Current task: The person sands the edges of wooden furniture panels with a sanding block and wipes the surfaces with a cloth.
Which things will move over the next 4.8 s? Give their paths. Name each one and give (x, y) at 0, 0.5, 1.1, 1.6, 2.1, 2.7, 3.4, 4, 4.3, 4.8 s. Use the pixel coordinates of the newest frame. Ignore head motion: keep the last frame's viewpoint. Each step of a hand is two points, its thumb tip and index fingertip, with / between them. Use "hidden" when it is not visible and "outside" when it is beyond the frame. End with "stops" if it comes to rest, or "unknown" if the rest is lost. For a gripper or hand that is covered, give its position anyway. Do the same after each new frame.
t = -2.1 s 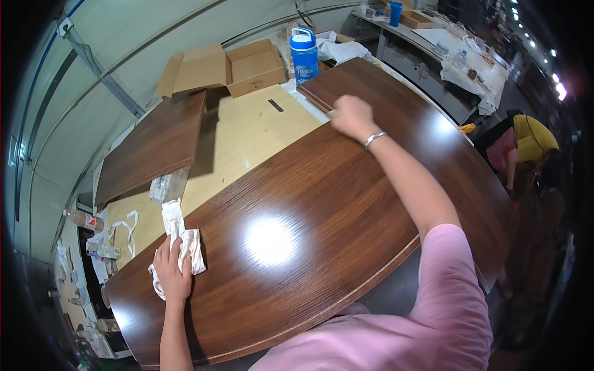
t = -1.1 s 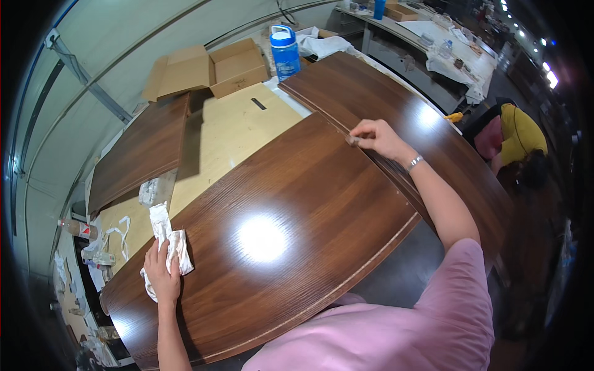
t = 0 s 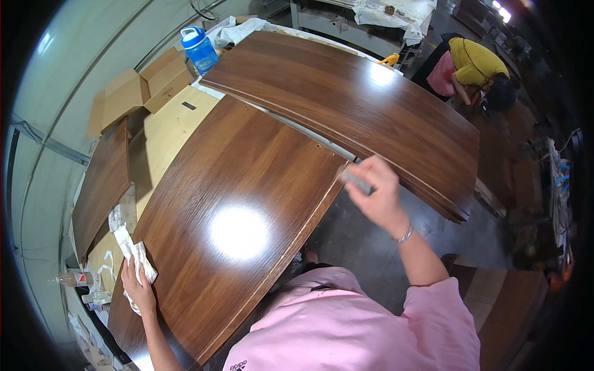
stained white cloth: (138, 260) (167, 220) (169, 220) (167, 218) (167, 219) (166, 255) (130, 321) (130, 321) (128, 321) (169, 357)
small gray sanding block: (355, 181) (317, 144) (233, 95) (343, 155) (359, 174) (290, 276) outside outside (229, 341) (279, 342)
left hand: (138, 270)/(130, 260) (176, 228)/(166, 212) (184, 229)/(171, 213) (179, 227)/(169, 211) (176, 225)/(166, 210) (177, 262)/(167, 245) (136, 322)/(127, 311) (137, 323)/(128, 311) (136, 323)/(126, 312) (186, 366)/(176, 357)
right hand: (351, 185)/(351, 169) (320, 146)/(310, 138) (238, 96)/(230, 93) (350, 157)/(338, 151) (352, 181)/(354, 166) (288, 276)/(283, 267) outside outside (228, 343)/(227, 339) (276, 343)/(279, 340)

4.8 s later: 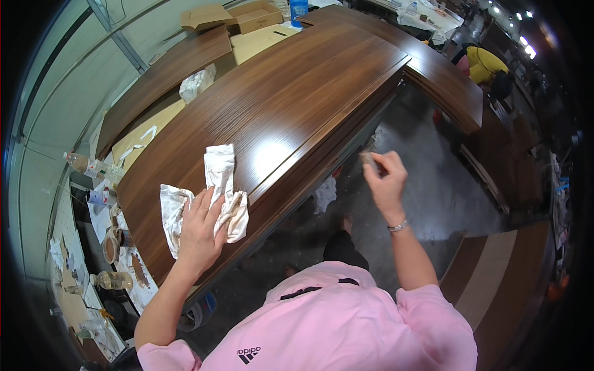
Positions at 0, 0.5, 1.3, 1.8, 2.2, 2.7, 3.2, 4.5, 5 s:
stained white cloth: (210, 204) (352, 82) (173, 262) (151, 313) (243, 191) (372, 70) (376, 68) (329, 110) (157, 286)
small gray sanding block: (370, 162) (419, 70) (342, 81) (345, 76) (389, 74) (447, 143) (450, 154) (381, 69) (300, 105)
left hand: (224, 228)/(223, 201) (378, 97)/(373, 81) (179, 267)/(153, 266) (151, 321)/(143, 321) (275, 210)/(269, 179) (388, 88)/(396, 72) (385, 85)/(394, 70) (363, 114)/(354, 94) (163, 284)/(149, 278)
right hand: (367, 165)/(372, 156) (418, 69)/(418, 64) (337, 76)/(332, 75) (344, 73)/(339, 73) (388, 68)/(385, 66) (449, 138)/(446, 138) (451, 151)/(450, 150) (383, 66)/(377, 61) (295, 103)/(287, 92)

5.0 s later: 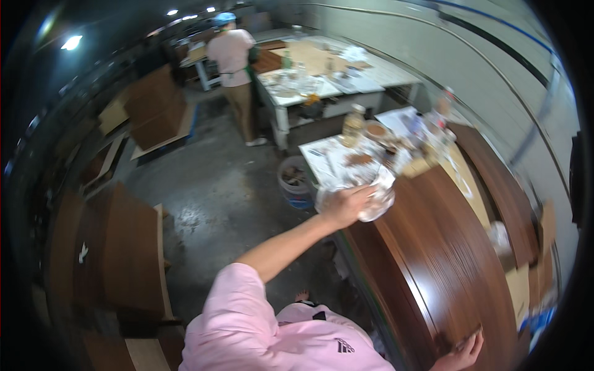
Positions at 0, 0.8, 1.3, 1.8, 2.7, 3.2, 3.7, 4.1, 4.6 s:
stained white cloth: (367, 193) (386, 223) (396, 240) (425, 286) (433, 293) (445, 359) (443, 326) outside hidden
small gray sanding block: (469, 338) (383, 248) (314, 181) hidden hidden hidden hidden hidden hidden
long dark wooden panel: (445, 264) (445, 264) (445, 264) (445, 264) (445, 264) (445, 264) (445, 264) (445, 264) (438, 307)
left hand: (368, 200)/(375, 188) (388, 218)/(379, 217) (317, 195)/(315, 189) (345, 184)/(341, 173) (470, 252)/(479, 250) (467, 257)/(477, 253) (464, 253)/(475, 253) (457, 244)/(470, 244) (462, 241)/(474, 237)
right hand: (472, 334)/(481, 327) (399, 231)/(410, 208) (386, 281)/(403, 241) (399, 291)/(427, 287) (422, 254)/(438, 259) (456, 331)/(464, 333) (433, 313)/(442, 311) outside unknown

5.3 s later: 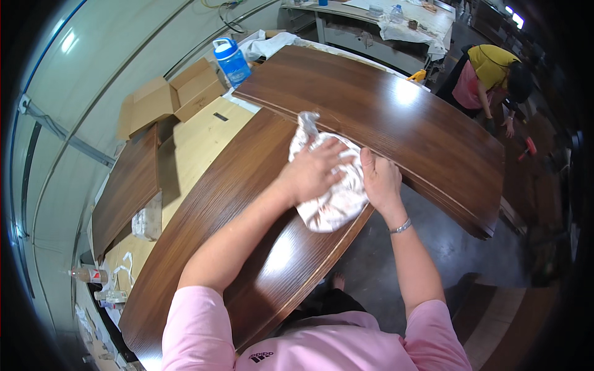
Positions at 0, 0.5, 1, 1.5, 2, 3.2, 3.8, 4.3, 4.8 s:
stained white cloth: (329, 181) (322, 149) (251, 102) (256, 109) (257, 108) (312, 130) (312, 129) (324, 134) (301, 132)
long dark wooden panel: (251, 232) (255, 222) (251, 215) (247, 220) (248, 219) (252, 225) (252, 228) (253, 230) (247, 236)
left hand: (340, 176)/(348, 152) (327, 139)/(324, 125) (250, 111)/(245, 105) (260, 119)/(253, 117) (260, 118)/(256, 116) (316, 149)/(315, 131) (317, 149)/(316, 128) (340, 162)/(340, 136) (322, 158)/(324, 138)
right hand: (362, 148)/(363, 168) (346, 160)/(359, 174) (343, 170)/(357, 173) (346, 169)/(357, 169) (348, 169)/(358, 168) (346, 169)/(356, 168) (346, 168)/(357, 167) (348, 168)/(357, 169) (358, 165)/(361, 166)

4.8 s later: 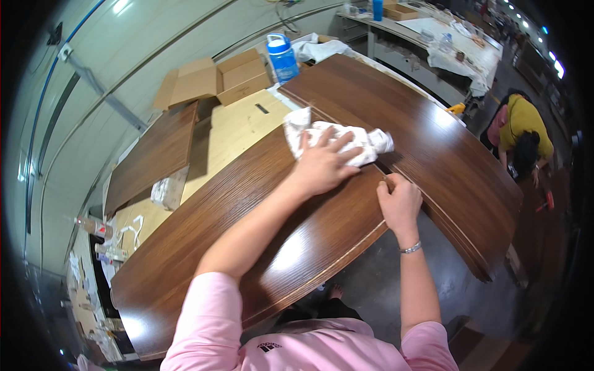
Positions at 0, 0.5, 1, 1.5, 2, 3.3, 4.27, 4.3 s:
stained white cloth: (336, 140) (151, 232) (241, 213) (105, 316) (122, 267) (131, 266) stops
long dark wooden panel: (263, 227) (254, 232) (231, 248) (234, 251) (233, 249) (182, 291) stops
left hand: (351, 169)/(357, 150) (160, 228)/(157, 221) (270, 241)/(262, 210) (111, 318)/(111, 318) (125, 263)/(119, 263) (131, 269)/(129, 259) (127, 271)/(127, 269) (129, 269)/(129, 268)
right hand: (383, 183)/(386, 184) (384, 179)/(388, 178) (388, 162)/(396, 166) (398, 154)/(407, 160) (400, 153)/(408, 157) (189, 276)/(178, 259) (186, 288)/(175, 272) (186, 288)/(174, 272)

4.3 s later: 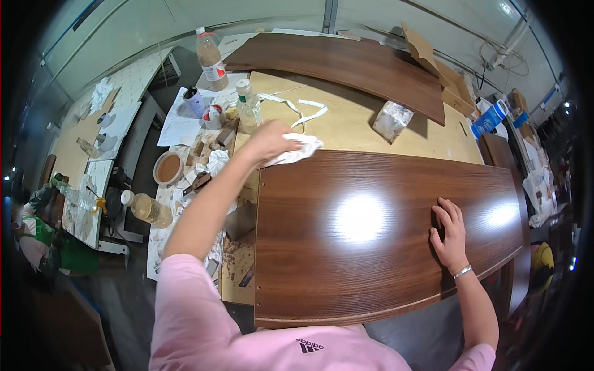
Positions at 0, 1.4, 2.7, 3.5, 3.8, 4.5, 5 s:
stained white cloth: (295, 148) (376, 245) (411, 239) (411, 238) (410, 234) (305, 155) (328, 176)
small gray sanding block: hidden (209, 270) hidden (251, 154) (231, 181) (191, 241) hidden
thin touch-up brush: (196, 184) (199, 183) (256, 137) (210, 171) (195, 182) (195, 182) hidden
left hand: (297, 149)/(287, 146) (187, 193)/(188, 194) (265, 141)/(264, 134) (237, 145)/(243, 148) (215, 190)/(213, 191) (299, 272)/(307, 246) (282, 263)/(294, 238)
right hand: (435, 231)/(435, 209) (363, 253)/(358, 222) (398, 249)/(406, 218) (399, 246)/(408, 217) (399, 241)/(406, 213) (286, 136)/(295, 132) (283, 186)/(285, 160)

